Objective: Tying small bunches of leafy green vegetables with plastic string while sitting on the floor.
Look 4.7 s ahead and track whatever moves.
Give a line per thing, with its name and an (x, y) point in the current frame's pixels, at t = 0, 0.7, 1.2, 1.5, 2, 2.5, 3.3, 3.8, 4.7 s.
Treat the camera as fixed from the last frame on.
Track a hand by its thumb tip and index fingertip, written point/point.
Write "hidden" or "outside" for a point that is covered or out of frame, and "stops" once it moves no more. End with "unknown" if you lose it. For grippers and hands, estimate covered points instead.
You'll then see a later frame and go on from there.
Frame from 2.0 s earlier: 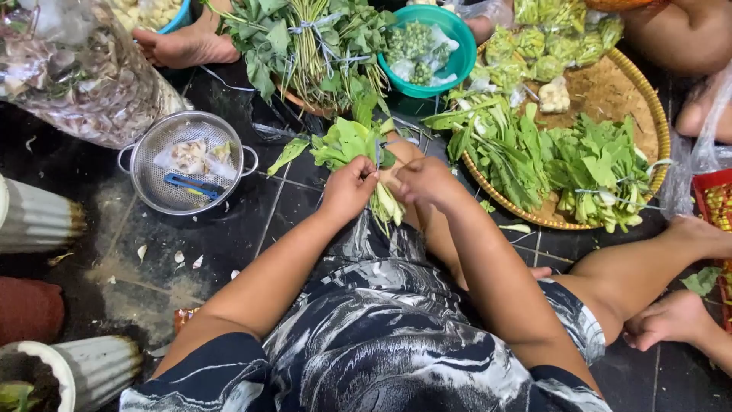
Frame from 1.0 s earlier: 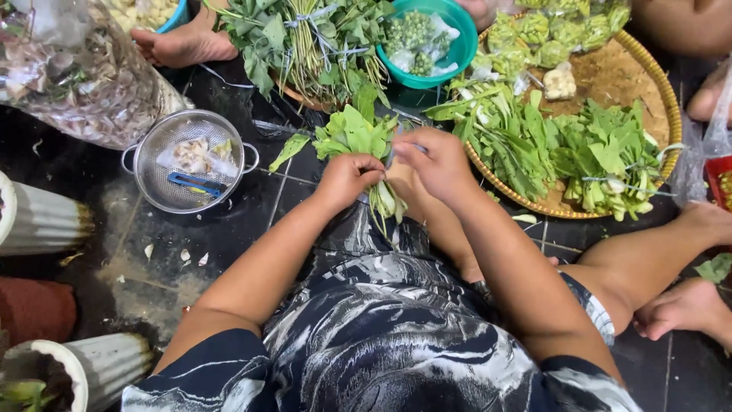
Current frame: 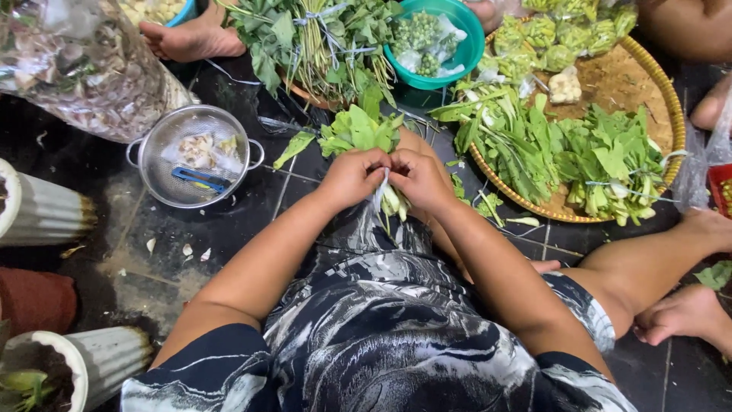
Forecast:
bunch of leafy greens with pale stems: (369, 154) (370, 156) (371, 154) (383, 152) (373, 153) (373, 143) (375, 148) (375, 144) (387, 143)
pale blue plastic string: (383, 180) (377, 169) (367, 170) (365, 168) (388, 165) (382, 157) (383, 163) (379, 162) (406, 165)
left hand: (382, 175)/(388, 169) (379, 170)/(380, 167) (379, 174)/(381, 171) (382, 170)/(384, 172) (387, 174)/(389, 169) (383, 161)/(382, 157) (377, 163)/(373, 135) (380, 171)/(377, 136) (393, 175)/(384, 139)
right hand: (387, 176)/(387, 167) (389, 173)/(388, 162) (400, 164)/(409, 166) (407, 167)/(413, 170) (396, 161)/(391, 164) (386, 167)/(386, 167) (386, 176)/(387, 167) (394, 174)/(391, 169) (407, 180)/(415, 159)

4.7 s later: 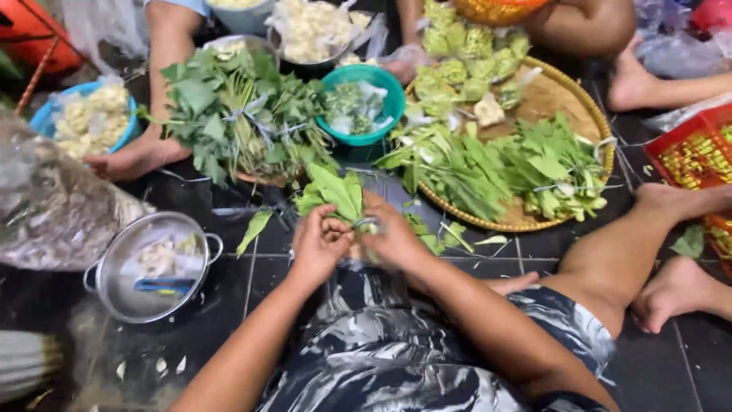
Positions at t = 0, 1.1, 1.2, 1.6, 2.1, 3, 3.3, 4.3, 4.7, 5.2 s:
bunch of leafy greens with pale stems: (339, 208) (604, 130) stops
bunch of leafy greens with pale stems: hidden hidden hidden hidden hidden hidden hidden (498, 153) (492, 157) (510, 138)
pale blue plastic string: (361, 223) (626, 129) stops
left hand: (348, 239)/(331, 208) (433, 136)/(431, 132) (434, 130)/(432, 127) (447, 142)/(441, 144) (476, 151)/(475, 147) (460, 165)/(454, 153) (462, 158)/(463, 156) (466, 144)/(457, 151) (450, 131)/(443, 143) (446, 136)/(441, 141)
right hand: (361, 240)/(364, 218) (478, 195)/(477, 188) (471, 181)/(469, 173) (457, 171)/(471, 167) (481, 152)/(485, 152) (479, 151)/(491, 148) (494, 131)/(499, 136) (496, 131)/(508, 128) (460, 149)/(465, 144) (518, 120)/(524, 116)

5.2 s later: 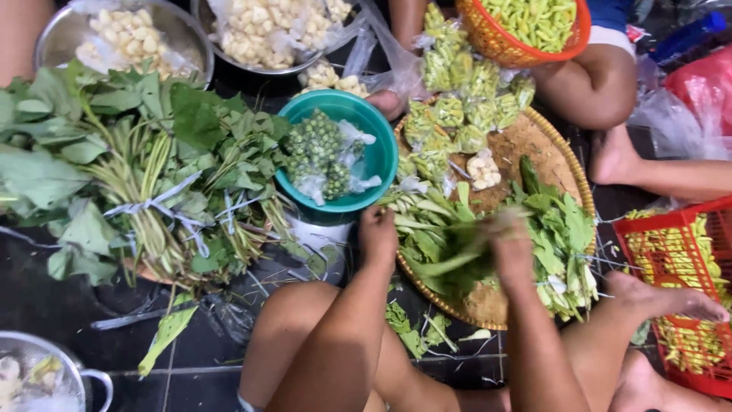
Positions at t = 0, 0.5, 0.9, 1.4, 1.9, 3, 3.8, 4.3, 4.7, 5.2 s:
bunch of leafy greens with pale stems: (469, 246) (471, 261) (448, 248) (444, 247) (463, 254) (455, 269) (481, 301) (512, 294) (444, 285) (441, 292)
pale blue plastic string: hidden hidden hidden hidden (422, 247) hidden hidden (409, 283) (298, 393) (295, 396)
left hand: (389, 210)/(380, 207) (417, 241)/(405, 233) (422, 238)/(404, 218) (422, 232)/(405, 200) (391, 196)/(396, 199) (414, 230)/(413, 228) (451, 304)/(442, 271) (393, 313)/(391, 278) (281, 333)/(286, 323) (301, 328)/(302, 319)
right hand: (483, 229)/(488, 217) (467, 242)/(472, 238) (438, 243)/(453, 234) (431, 239)/(444, 229) (462, 236)/(468, 225) (455, 246)/(465, 238) (488, 262)/(500, 258) (518, 261)/(534, 248) (464, 259)/(476, 240) (462, 273)/(477, 252)

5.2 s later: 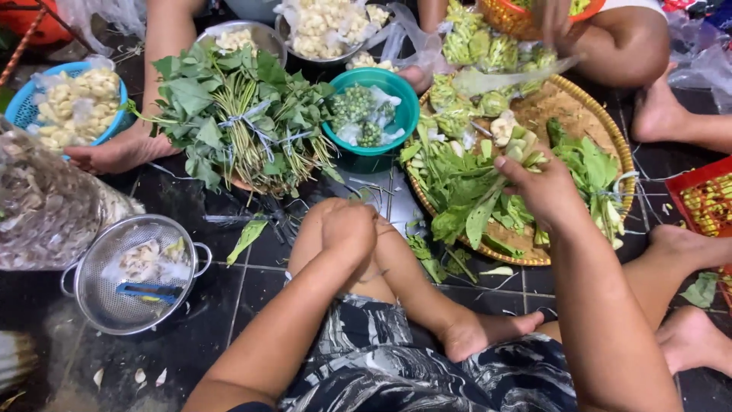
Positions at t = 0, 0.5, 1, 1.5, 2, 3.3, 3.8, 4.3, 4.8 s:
bunch of leafy greens with pale stems: (486, 185) (477, 187) (499, 155) (317, 227) (316, 246) (321, 246) (321, 246) (330, 239) (336, 236)
pale blue plastic string: (372, 275) (377, 286) (372, 221) (306, 263) (321, 268) (329, 250) (303, 240) (338, 264) (319, 260)
left hand: (376, 218)/(377, 219) (386, 222)/(382, 216) (370, 199)/(367, 194) (320, 273)/(319, 264) (322, 269)/(320, 263) (340, 263)/(339, 260) (335, 256)/(336, 253) stops
right hand: (500, 159)/(515, 151) (489, 160)/(499, 153) (513, 129)/(527, 123) (330, 283)/(317, 264) (330, 294)/(320, 294) (355, 236)/(346, 225) (335, 276)/(335, 272) (342, 260)/(346, 255) (346, 261)/(344, 254)

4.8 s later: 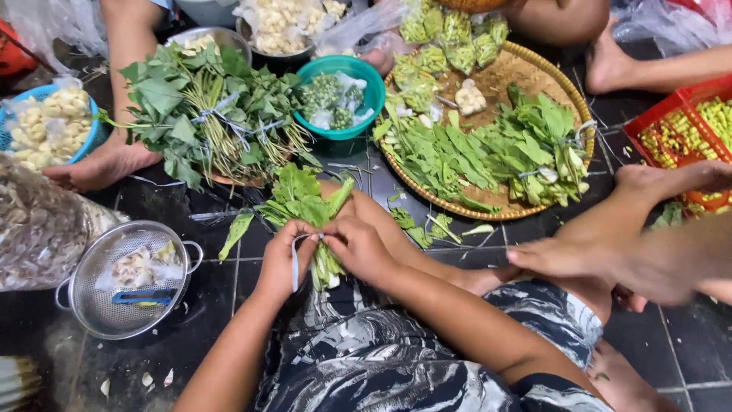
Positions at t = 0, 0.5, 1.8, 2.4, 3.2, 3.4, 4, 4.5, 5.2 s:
bunch of leafy greens with pale stems: (313, 217) (312, 217) (307, 216) (300, 222) (301, 223) (299, 220) (301, 220) (307, 220) (546, 84)
pale blue plastic string: (300, 243) (298, 247) (288, 255) (315, 235) (310, 241) (309, 241) (312, 238) (317, 240) (568, 98)
left hand: (314, 241)/(315, 237) (317, 242)/(316, 240) (308, 242)/(307, 244) (315, 243)/(317, 241) (301, 247)/(287, 212) (304, 241)/(294, 215) (310, 242)/(307, 240) (307, 249)/(307, 244) (459, 204)/(463, 193)
right hand: (326, 240)/(323, 233) (329, 235)/(332, 231) (335, 230)/(334, 226) (313, 240)/(313, 227) (315, 246)/(313, 238) (317, 243)/(316, 236) (316, 240)/(313, 237) (318, 250)/(326, 233) (570, 114)/(574, 90)

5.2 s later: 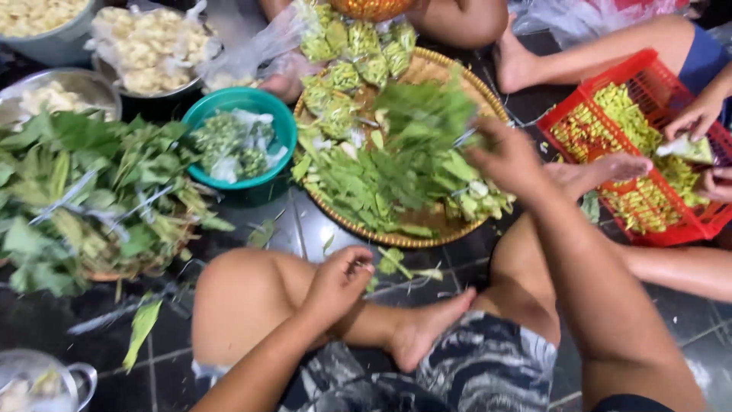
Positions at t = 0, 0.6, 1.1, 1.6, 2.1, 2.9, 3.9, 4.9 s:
bunch of leafy greens with pale stems: (440, 124) (498, 100) (482, 99) stops
handful of long-stemmed leafy greens: hidden hidden (376, 174) (376, 167) (382, 148) (440, 131) (389, 211) (424, 178)
pale blue plastic string: (464, 138) (513, 127) (517, 130) (517, 130) (517, 130) (517, 130) (517, 130) hidden
left hand: (369, 273)/(372, 258) (363, 208)/(364, 200) (329, 171)/(326, 171) (332, 169)/(329, 169) (358, 165)/(353, 159) (379, 169)/(373, 164) (387, 174)/(386, 172) (367, 166)/(369, 164)
right hand: (468, 157)/(468, 131) (520, 113)/(515, 99) (358, 162)/(362, 156) (361, 157)/(366, 139) (360, 121)/(368, 132) (453, 77)/(450, 82) (380, 192)/(384, 190) (409, 154)/(427, 155)

